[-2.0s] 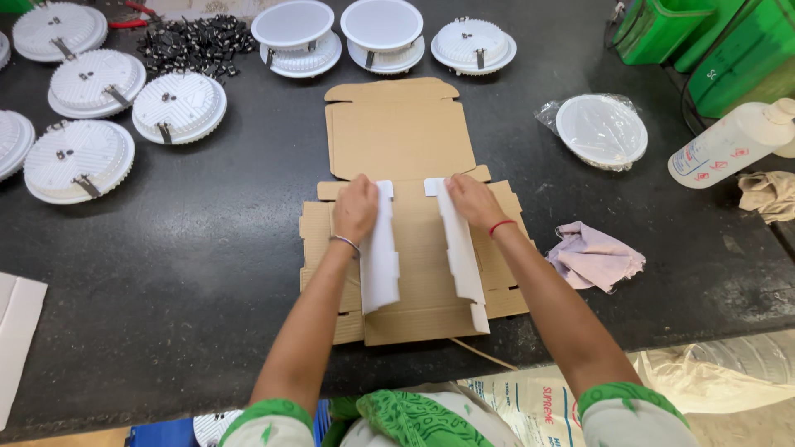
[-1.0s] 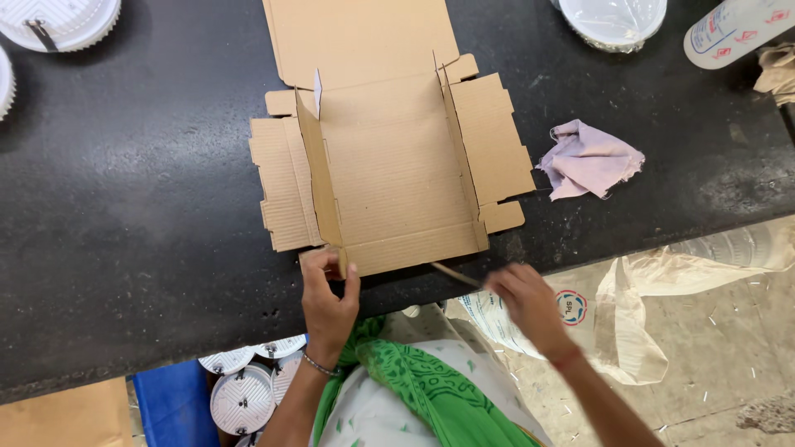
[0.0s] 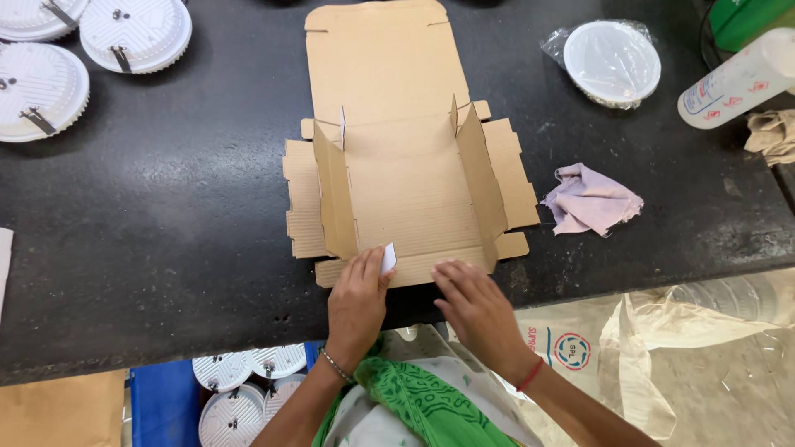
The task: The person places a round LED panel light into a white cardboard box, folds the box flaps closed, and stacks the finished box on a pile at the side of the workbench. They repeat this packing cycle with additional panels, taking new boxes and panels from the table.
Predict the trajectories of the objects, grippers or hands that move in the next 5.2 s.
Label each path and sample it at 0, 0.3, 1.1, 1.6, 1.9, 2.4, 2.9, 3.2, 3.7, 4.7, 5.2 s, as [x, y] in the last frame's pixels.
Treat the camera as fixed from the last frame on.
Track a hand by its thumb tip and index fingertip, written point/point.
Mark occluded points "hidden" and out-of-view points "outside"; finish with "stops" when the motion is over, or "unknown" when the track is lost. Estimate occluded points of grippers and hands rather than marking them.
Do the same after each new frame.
white folding cardboard box: [404, 186] [411, 181] [418, 189] [428, 187] [428, 192] [439, 166] [454, 152] [450, 159] [431, 163] [418, 160] [409, 155]
left hand: [390, 271]/[378, 249] [377, 262]/[365, 240] [320, 140]/[352, 147] [369, 180]/[343, 160] [370, 181]/[345, 164] [389, 203]/[356, 198] [438, 217]/[418, 203] [396, 196]/[395, 182] [374, 203]/[379, 200] [419, 223]/[408, 218] [422, 218]/[421, 205]
right hand: [444, 301]/[440, 269] [455, 261]/[441, 252] [455, 263]/[447, 258] [435, 272]/[408, 264] [434, 275]/[431, 260] [442, 233]/[434, 221] [446, 220]/[459, 218] [417, 231]/[425, 220] [501, 188]/[492, 185] [482, 198]/[466, 188] [471, 195]/[450, 175]

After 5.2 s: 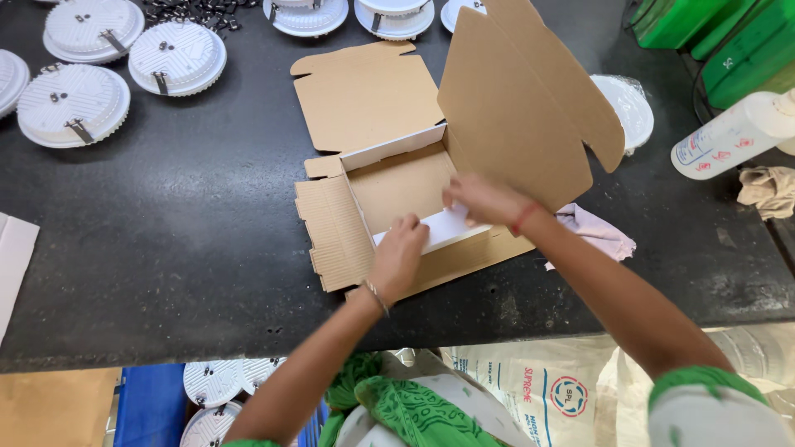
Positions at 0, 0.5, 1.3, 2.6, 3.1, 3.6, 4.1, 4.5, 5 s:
white folding cardboard box: [412, 184] [416, 189] [401, 195] [412, 187] [414, 207] [410, 213] [401, 146] stops
plastic-wrapped round LED panel: [625, 114] [625, 114] [609, 87] [412, 216] hidden hidden hidden hidden hidden
left hand: [420, 244]/[420, 232] [441, 242]/[418, 243] [408, 272]/[430, 255] [339, 92]/[318, 83] [345, 217]/[361, 208] [372, 285]/[363, 237] [338, 113]/[315, 87] [322, 79]/[322, 77] [332, 66]/[332, 67]
right hand: [470, 226]/[451, 205] [441, 243]/[451, 229] [619, 101]/[618, 102] [483, 89]/[494, 90] [501, 202]/[482, 192] [474, 268]/[470, 221] [484, 106]/[498, 79] [508, 87]/[503, 79] [497, 85]/[496, 73]

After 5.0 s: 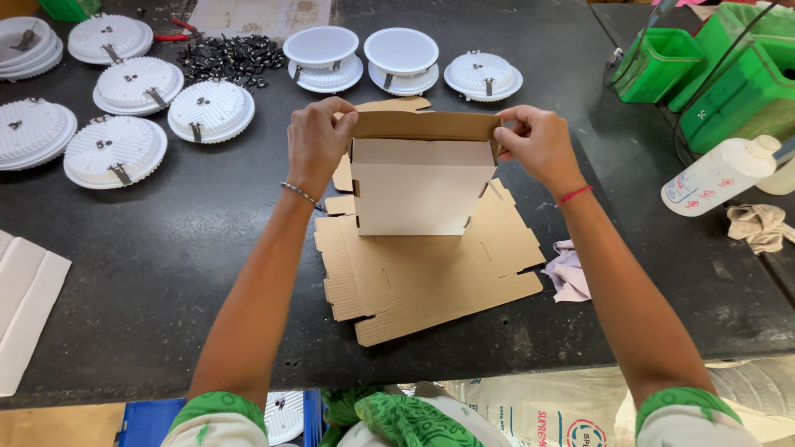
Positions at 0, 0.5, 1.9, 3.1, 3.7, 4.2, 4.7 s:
white folding cardboard box: [419, 181] [419, 178] [432, 180] [177, 298] [123, 306] [108, 309] [108, 309]
flat brown cardboard box blank: [422, 248] [422, 248] [422, 248] [422, 248] [422, 248] [410, 233] [419, 234]
left hand: [354, 114]/[354, 115] [357, 111]/[356, 115] [367, 174]/[355, 155] [195, 340]/[173, 355] [222, 313]/[166, 296] [308, 310]/[289, 297] [321, 288]/[310, 271]
right hand: [501, 130]/[499, 120] [503, 139]/[498, 122] [481, 266]/[484, 272] [383, 299]/[365, 293] [409, 336]/[398, 338] [505, 237]/[502, 237] [363, 253]/[362, 229]

